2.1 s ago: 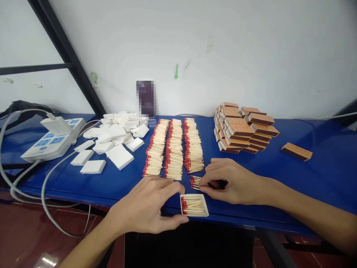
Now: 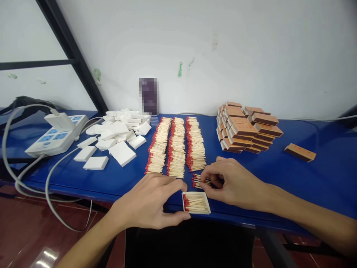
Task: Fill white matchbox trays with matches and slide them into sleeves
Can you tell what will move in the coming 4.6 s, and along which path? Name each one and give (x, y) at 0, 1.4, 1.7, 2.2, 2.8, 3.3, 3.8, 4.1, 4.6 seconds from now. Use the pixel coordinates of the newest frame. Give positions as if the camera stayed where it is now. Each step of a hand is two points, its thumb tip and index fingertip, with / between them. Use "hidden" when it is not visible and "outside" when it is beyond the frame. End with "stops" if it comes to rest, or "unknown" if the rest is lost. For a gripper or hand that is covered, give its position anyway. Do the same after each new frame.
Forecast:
right hand: (203, 183)/(205, 188) (207, 177)/(210, 181) (204, 178)/(209, 181) (204, 185)/(206, 184) (221, 180)/(209, 176) (217, 180)/(207, 177) (216, 179)/(207, 179) (202, 186)/(199, 186) (202, 182)/(198, 185)

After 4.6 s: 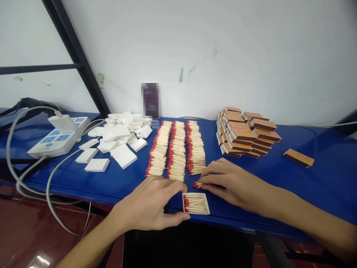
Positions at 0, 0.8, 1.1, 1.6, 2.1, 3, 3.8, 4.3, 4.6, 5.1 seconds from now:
bunch of red-tipped matches: (200, 185) (202, 184) (202, 184) (203, 184) (203, 184) (193, 203) (192, 200) hidden hidden hidden
right hand: (203, 186)/(198, 189) (205, 183)/(200, 188) (207, 184)/(201, 188) (208, 183)/(203, 188) (209, 183)/(203, 188) (199, 201)/(194, 210) (198, 203)/(196, 208) (215, 195)/(205, 196) (206, 199)/(199, 197) (199, 196)/(196, 198)

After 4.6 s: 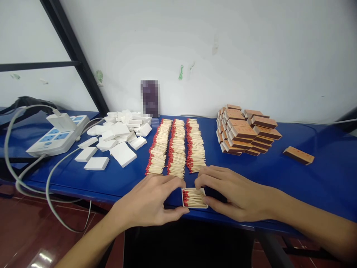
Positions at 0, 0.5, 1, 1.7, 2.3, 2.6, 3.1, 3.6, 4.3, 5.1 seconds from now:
right hand: (206, 196)/(199, 195) (199, 194)/(196, 196) (194, 207)/(196, 197) (204, 175)/(200, 176) (204, 174)/(200, 178) (209, 175)/(206, 180) (207, 174)/(202, 177) (203, 174)/(200, 176) (204, 171)/(198, 173) (204, 172)/(199, 177)

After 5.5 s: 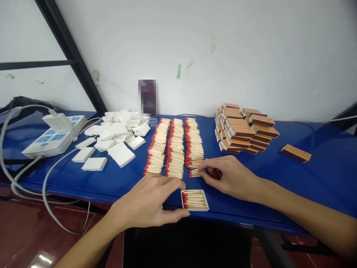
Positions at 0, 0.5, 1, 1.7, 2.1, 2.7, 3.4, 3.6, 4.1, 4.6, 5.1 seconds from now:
right hand: (203, 173)/(199, 176) (203, 174)/(200, 178) (203, 173)/(202, 178) (204, 174)/(202, 178) (203, 172)/(201, 177) (199, 178)/(200, 180) (200, 178)/(200, 184) (200, 178)/(197, 183) (199, 177)/(194, 181) (200, 176)/(194, 177) (200, 178)/(196, 180)

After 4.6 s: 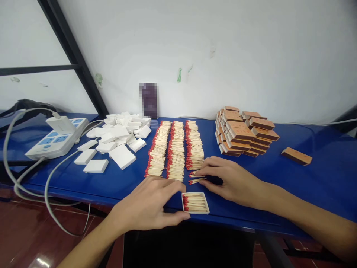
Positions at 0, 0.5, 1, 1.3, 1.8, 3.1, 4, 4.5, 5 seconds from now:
small bunch of red-tipped matches: (196, 180) (196, 181) (196, 182) (197, 183) (198, 182) (200, 190) (194, 196) hidden hidden
left hand: (186, 216)/(182, 197) (186, 216)/(182, 198) (185, 216)/(181, 198) (187, 216)/(182, 198) (185, 216)/(181, 198) (186, 216)/(182, 197) (186, 214)/(181, 200) (187, 212)/(188, 203) (185, 208)/(192, 202)
right hand: (201, 179)/(194, 179) (200, 180)/(196, 183) (200, 182)/(196, 185) (204, 183)/(198, 187) (206, 180)/(201, 186) (210, 191)/(204, 195) (202, 194)/(201, 197) (196, 195)/(196, 198) (194, 192)/(198, 200)

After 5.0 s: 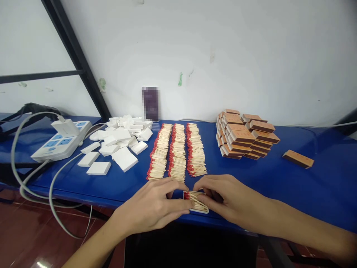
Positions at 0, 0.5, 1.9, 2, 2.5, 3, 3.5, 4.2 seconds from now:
white matchbox tray with matches: (196, 202) (197, 202) (197, 200) (196, 200) (196, 200) (195, 200) (196, 199) (181, 208)
single red-tipped match: hidden hidden (205, 187) (201, 184) (200, 179) stops
orange-brown matchbox sleeve: (298, 159) (298, 159) (298, 159) (298, 159) (299, 162) (300, 165) (217, 202) (193, 205)
left hand: (187, 211)/(194, 205) (188, 209)/(193, 199) (187, 208)/(195, 201) (186, 207)/(194, 203) (186, 207)/(194, 202) (187, 209)/(191, 202) (187, 208)/(193, 200) (194, 237)/(187, 196)
right hand: (196, 195)/(200, 203) (199, 198)/(201, 209) (209, 187)/(209, 193) (206, 183)/(209, 190) (264, 156)/(268, 161) (288, 164)/(286, 165) (215, 207)/(207, 196) (192, 221)/(186, 214)

